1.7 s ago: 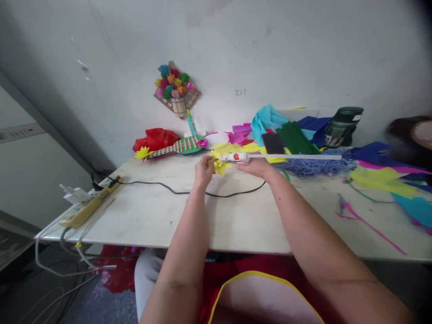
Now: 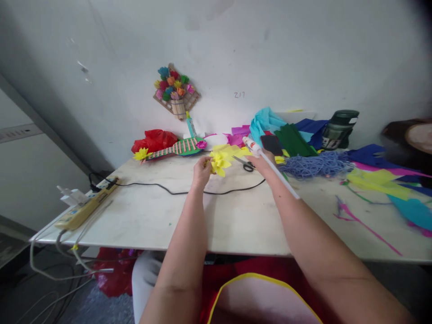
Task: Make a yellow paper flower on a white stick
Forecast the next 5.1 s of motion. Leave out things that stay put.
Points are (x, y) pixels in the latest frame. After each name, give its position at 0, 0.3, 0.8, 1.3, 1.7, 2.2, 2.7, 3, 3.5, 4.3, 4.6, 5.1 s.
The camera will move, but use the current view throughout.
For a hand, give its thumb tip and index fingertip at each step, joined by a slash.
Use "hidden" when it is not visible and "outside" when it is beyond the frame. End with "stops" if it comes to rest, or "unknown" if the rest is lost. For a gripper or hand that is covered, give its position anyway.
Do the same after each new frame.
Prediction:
yellow paper flower: (219, 163) (219, 161) (227, 166) (233, 173) (233, 174) (233, 174) (233, 173) (232, 173) (229, 171) (224, 165) (224, 165) (226, 168)
white hot glue gun with glue stick: (254, 148) (234, 170) (230, 187) stops
thin wooden stick: hidden (292, 184) (292, 184) (292, 184) (292, 184) (292, 184) (292, 184) (292, 184) (292, 184) (263, 175) (259, 161) (247, 161)
left hand: (213, 160)/(213, 160) (213, 159)/(212, 158) (222, 162)/(221, 161) (228, 168)/(228, 167) (228, 170)/(228, 168) (227, 175)/(229, 167) (222, 174)/(227, 165) (222, 174)/(227, 166) (220, 173)/(224, 165) (216, 170)/(218, 162) (215, 169)/(218, 161) (218, 171)/(222, 163)
right hand: (247, 156)/(250, 154) (240, 171)/(238, 163) (239, 170)/(237, 167) (236, 158)/(238, 163) (236, 166)/(237, 167) (237, 164)/(238, 165) (236, 164)/(238, 167) (234, 164)/(236, 168) (249, 161)/(248, 163) (263, 173)/(265, 171) (260, 156)/(262, 162) (248, 161)/(249, 163)

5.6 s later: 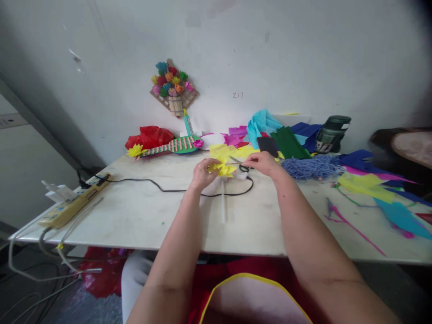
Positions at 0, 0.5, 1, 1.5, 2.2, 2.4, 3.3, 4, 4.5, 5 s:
thin wooden stick: (240, 163) (239, 163) (240, 164) (240, 166) (240, 166) (239, 166) (240, 167) (251, 164) (256, 175) (277, 186)
right hand: (243, 164)/(245, 165) (243, 165)/(245, 166) (242, 166)/(245, 166) (241, 166)/(242, 167) (241, 166)/(243, 167) (241, 166)/(242, 168) (241, 166)/(242, 167) (253, 164)/(255, 166) (255, 172)/(258, 172) (247, 158)/(245, 159)

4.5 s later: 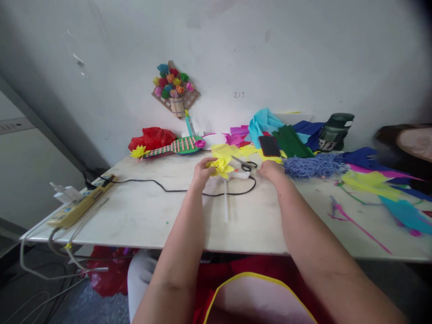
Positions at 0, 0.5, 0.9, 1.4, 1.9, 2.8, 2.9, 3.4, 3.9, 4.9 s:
yellow paper flower: (222, 167) (222, 166) (224, 164) (226, 167) (228, 169) (229, 171) (229, 171) (228, 167) (224, 159) (228, 160)
thin wooden stick: (259, 174) (278, 185) stops
left hand: (215, 170)/(216, 160) (215, 169)/(216, 160) (217, 170)/(216, 157) (222, 171)/(222, 160) (220, 173)/(226, 162) (223, 171)/(227, 165) stops
right hand: (257, 171)/(260, 171) (249, 158)/(247, 158) (230, 163)/(231, 154) (228, 166)/(229, 155) (231, 165)/(231, 156) (232, 166)/(230, 156) (232, 165)/(229, 155) (233, 159)/(232, 153) (226, 166)/(228, 160) (229, 164)/(230, 159)

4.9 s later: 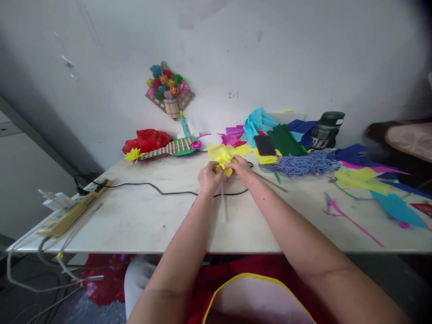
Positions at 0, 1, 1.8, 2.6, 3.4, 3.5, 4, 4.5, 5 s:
yellow paper flower: (224, 160) (222, 160) (217, 159) (218, 157) (223, 160) (223, 160) (227, 165) (228, 166) (228, 168)
left hand: (219, 169)/(218, 165) (222, 168)/(212, 158) (216, 168)/(206, 156) (217, 167)/(209, 156) (218, 168)/(213, 156) (218, 169)/(214, 156) (219, 172)/(220, 160) (219, 173)/(221, 160) (226, 175)/(225, 158)
right hand: (226, 164)/(226, 159) (231, 164)/(226, 156) (225, 162)/(227, 168) (220, 168)/(220, 169) (226, 164)/(232, 147) (227, 165)/(230, 147) (233, 160)/(230, 157) (234, 161)/(231, 162) (234, 161)/(230, 163)

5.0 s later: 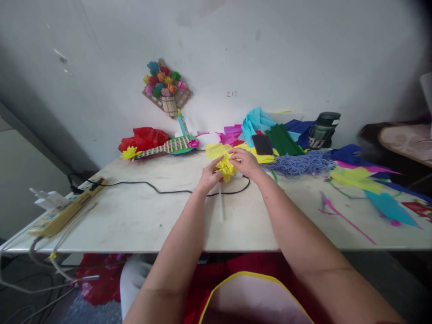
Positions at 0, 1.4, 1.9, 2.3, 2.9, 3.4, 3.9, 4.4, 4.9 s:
thin wooden stick: hidden (251, 171) (251, 172) (254, 164) (252, 161) (252, 162) (248, 162) (245, 162) (244, 163)
left hand: (223, 174)/(222, 157) (217, 164)/(217, 161) (214, 164)/(214, 161) (213, 163)/(212, 161) (215, 164)/(214, 162) stops
right hand: (232, 160)/(228, 162) (246, 160)/(243, 159) (250, 172)/(253, 168) (254, 166)/(257, 168) (239, 163)/(239, 166) (238, 162)/(238, 163) (235, 162)/(232, 162) (233, 166)/(223, 160) (232, 167)/(221, 160)

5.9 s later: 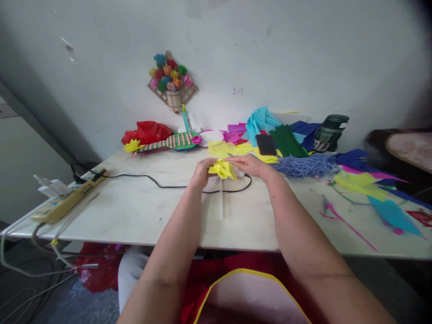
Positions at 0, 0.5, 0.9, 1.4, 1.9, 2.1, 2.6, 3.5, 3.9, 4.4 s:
left hand: (216, 162)/(220, 161) (216, 162)/(220, 162) (214, 161)/(220, 161) (216, 160)/(211, 159) (212, 154)/(212, 160) (218, 161)/(216, 156) (217, 167)/(222, 159) (215, 168)/(222, 161) (215, 162)/(221, 160) (218, 160)/(217, 165)

